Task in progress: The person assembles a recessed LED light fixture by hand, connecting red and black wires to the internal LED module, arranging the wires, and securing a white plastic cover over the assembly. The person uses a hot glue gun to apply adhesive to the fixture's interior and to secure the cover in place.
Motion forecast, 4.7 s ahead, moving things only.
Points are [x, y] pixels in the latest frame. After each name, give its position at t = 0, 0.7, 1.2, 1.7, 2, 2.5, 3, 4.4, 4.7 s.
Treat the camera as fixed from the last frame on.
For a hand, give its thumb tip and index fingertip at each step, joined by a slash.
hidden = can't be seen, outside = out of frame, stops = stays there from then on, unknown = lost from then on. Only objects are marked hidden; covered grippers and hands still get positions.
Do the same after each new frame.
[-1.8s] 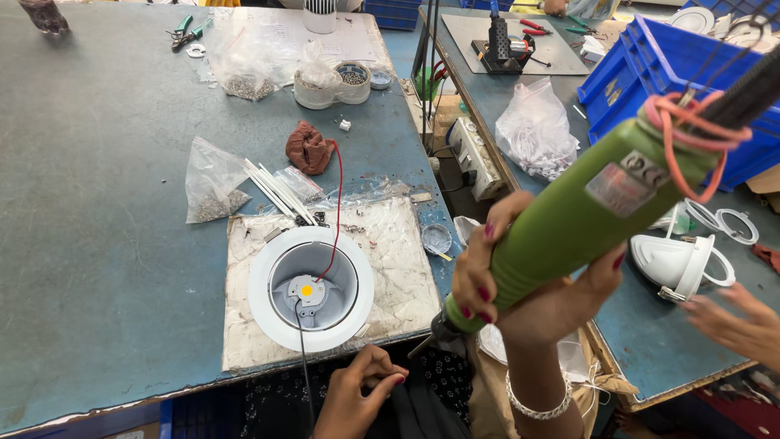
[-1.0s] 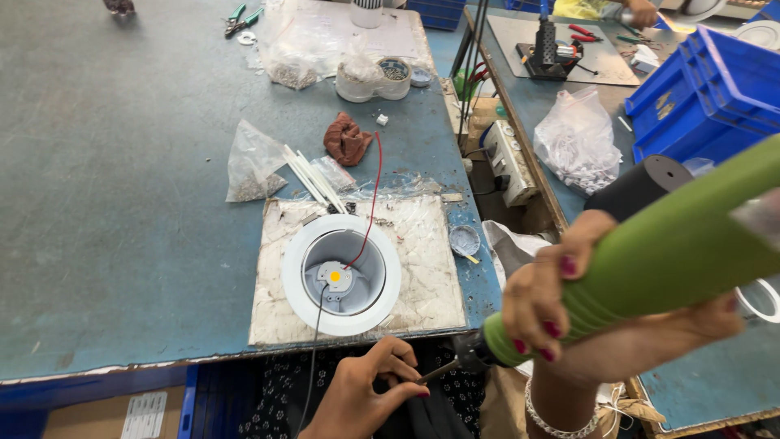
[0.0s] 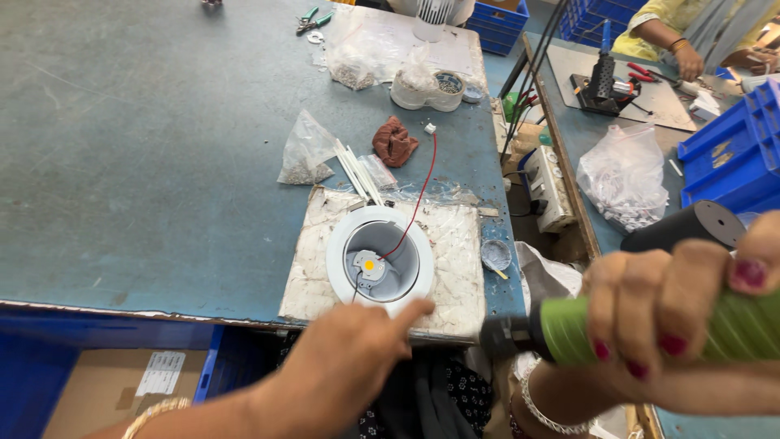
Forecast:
green electric screwdriver: [695, 327] [528, 181] [510, 188] [506, 192] [484, 194] [461, 196] [530, 190] [538, 176] [632, 182]
left hand: [399, 351]/[418, 313] [354, 260]/[400, 220] [361, 274]/[384, 210] [354, 249]/[358, 205] [362, 237]/[357, 210] [357, 238]/[355, 209] [358, 244]/[354, 214] [354, 255]/[351, 219] [350, 272]/[349, 225]
right hand: outside/[692, 285] [564, 225]/[486, 182] [540, 223]/[469, 189] [529, 223]/[463, 189] [504, 223]/[442, 189] [463, 228]/[419, 191] [558, 225]/[486, 191] [482, 182]/[491, 173] [704, 202]/[589, 187]

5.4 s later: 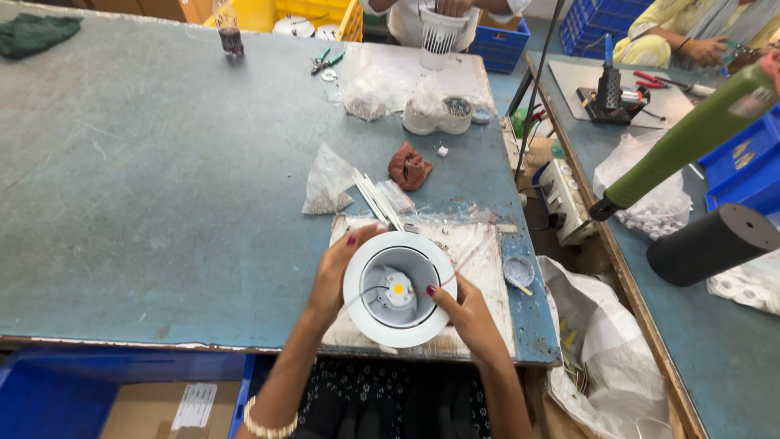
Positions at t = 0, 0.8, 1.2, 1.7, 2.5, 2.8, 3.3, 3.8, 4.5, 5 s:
left hand: [357, 241]/[380, 227] [356, 293]/[376, 284] [396, 325]/[389, 295] [343, 275]/[361, 250] [370, 279]/[372, 250] [366, 280]/[370, 250] [362, 279]/[366, 251] [363, 279]/[368, 254] [358, 279]/[363, 252] [355, 280]/[361, 253]
right hand: [431, 288]/[426, 276] [444, 325]/[432, 319] [421, 342]/[422, 321] [493, 281]/[487, 271] [410, 265]/[410, 233] [391, 270]/[380, 228] [385, 257]/[372, 235] [401, 288]/[417, 296] [398, 279]/[405, 274] [385, 277]/[394, 280]

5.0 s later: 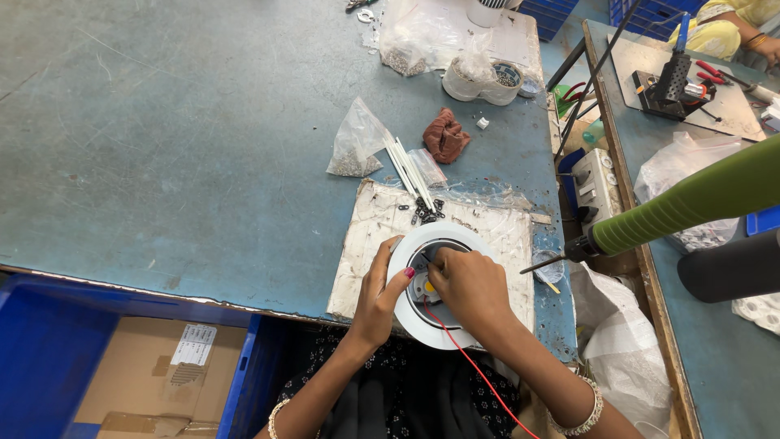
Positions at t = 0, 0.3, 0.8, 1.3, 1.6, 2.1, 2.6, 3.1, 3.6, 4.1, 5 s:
round white LED light fixture with wires: [444, 284] [442, 283] [442, 281] [454, 282] [461, 285] [466, 287] [465, 283] [466, 286] stops
left hand: [405, 272]/[410, 240] [405, 270]/[409, 239] [406, 270]/[409, 240] [418, 269]/[421, 240] [427, 272]/[417, 234] [432, 275]/[419, 229] [432, 265]/[425, 227] [434, 266]/[431, 233] [434, 268]/[432, 228] [437, 272]/[433, 223] [439, 270]/[438, 218]
right hand: [431, 268]/[440, 272] [429, 264]/[438, 269] [422, 263]/[432, 264] [435, 264]/[446, 268] [563, 222]/[576, 190] [464, 280]/[459, 264] [468, 273]/[467, 265] [467, 276]/[473, 278] [469, 283]/[473, 278] stops

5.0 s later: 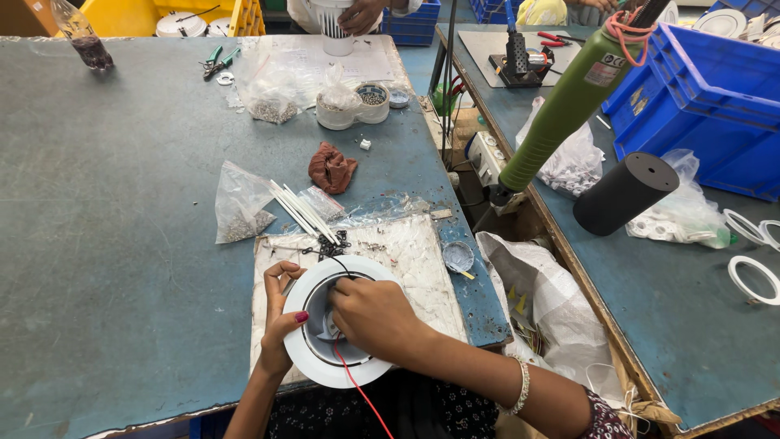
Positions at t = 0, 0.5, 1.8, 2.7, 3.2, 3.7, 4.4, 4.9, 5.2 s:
round white LED light fixture with wires: [344, 321] [346, 321] [361, 313] [365, 310] [366, 309] [368, 311] [364, 313] [354, 299] [354, 299]
left hand: [300, 319]/[294, 266] [297, 320]/[293, 269] [291, 311]/[283, 264] [297, 313]/[294, 275] [304, 312]/[306, 275] [311, 316]/[307, 281] [319, 311]/[305, 279] [324, 376]/[315, 344] [414, 417]/[423, 414]
right hand: [340, 316]/[343, 310] [341, 322]/[342, 314] [325, 306]/[317, 291] [339, 320]/[330, 304] [345, 319]/[333, 300] [339, 321]/[336, 308] [333, 309]/[337, 301] [492, 388]/[487, 380] outside/[429, 438]

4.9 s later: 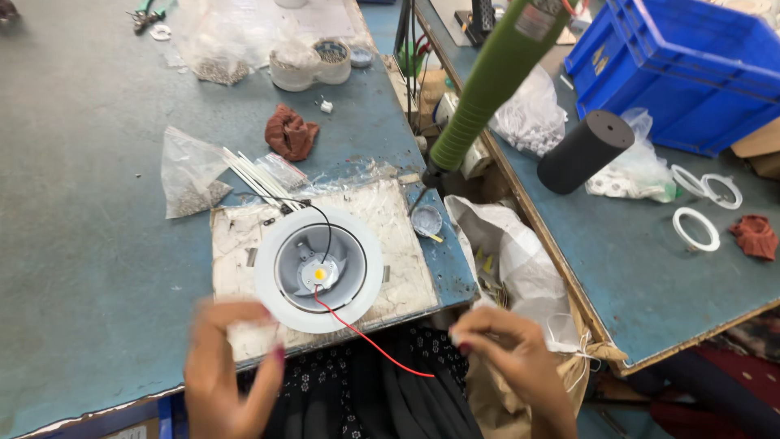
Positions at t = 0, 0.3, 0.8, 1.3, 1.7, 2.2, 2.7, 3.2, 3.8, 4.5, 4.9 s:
thin dark metal tool: hidden hidden hidden hidden [423, 360] [409, 370] [419, 359] [426, 359] [435, 359] [429, 354] [426, 352]
small white plastic piece: hidden hidden hidden hidden [398, 348] hidden hidden hidden [439, 363] [424, 365] [409, 367]
left hand: [286, 343]/[274, 312] [385, 376]/[395, 372] [382, 371]/[386, 367] [374, 345]/[378, 341] [385, 343]/[388, 338] [392, 350]/[396, 343] [418, 334]/[424, 335] [444, 355]/[447, 372] [438, 359]/[453, 363] [419, 362]/[419, 355] [361, 340]/[362, 327]
right hand: [459, 342]/[453, 334] [406, 402]/[401, 394] [413, 346]/[412, 342] [428, 308]/[431, 304] [449, 370]/[450, 372] [421, 389]/[410, 379] [423, 371]/[414, 377] [450, 398]/[439, 402] [446, 390]/[440, 395] [428, 373]/[422, 391] [441, 367]/[437, 381]

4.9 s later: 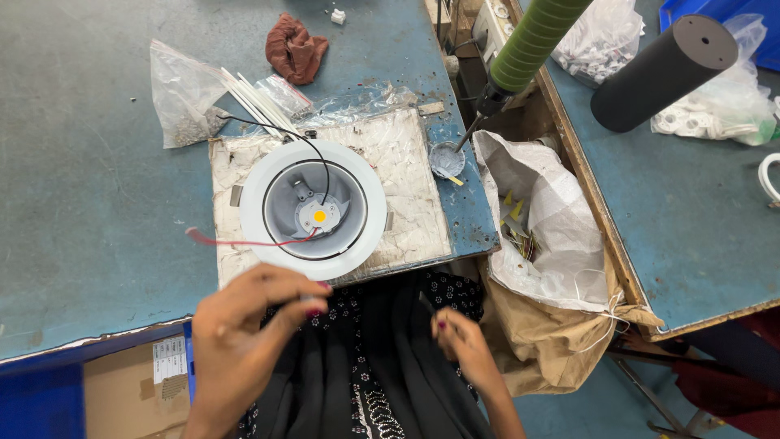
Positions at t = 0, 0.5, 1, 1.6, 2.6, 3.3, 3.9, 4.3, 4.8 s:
round white LED light fixture with wires: [313, 210] [313, 210] [313, 210] [313, 210] [303, 227] [312, 223] [310, 224] [312, 224] [318, 223]
small white plastic piece: [395, 335] [370, 337] [355, 319] [359, 324] hidden hidden hidden hidden hidden
left hand: [330, 308]/[333, 293] [368, 341]/[368, 322] [350, 328]/[357, 309] [348, 326]/[349, 327] [241, 209]/[241, 174] [211, 225]/[217, 186] [204, 232]/[213, 192] stops
right hand: [443, 324]/[439, 338] [408, 243]/[415, 236] [401, 290]/[402, 285] [369, 329]/[369, 316] [362, 232]/[357, 221] [302, 219]/[301, 179] [296, 221]/[296, 177] [298, 219]/[299, 178] [310, 196]/[314, 173]

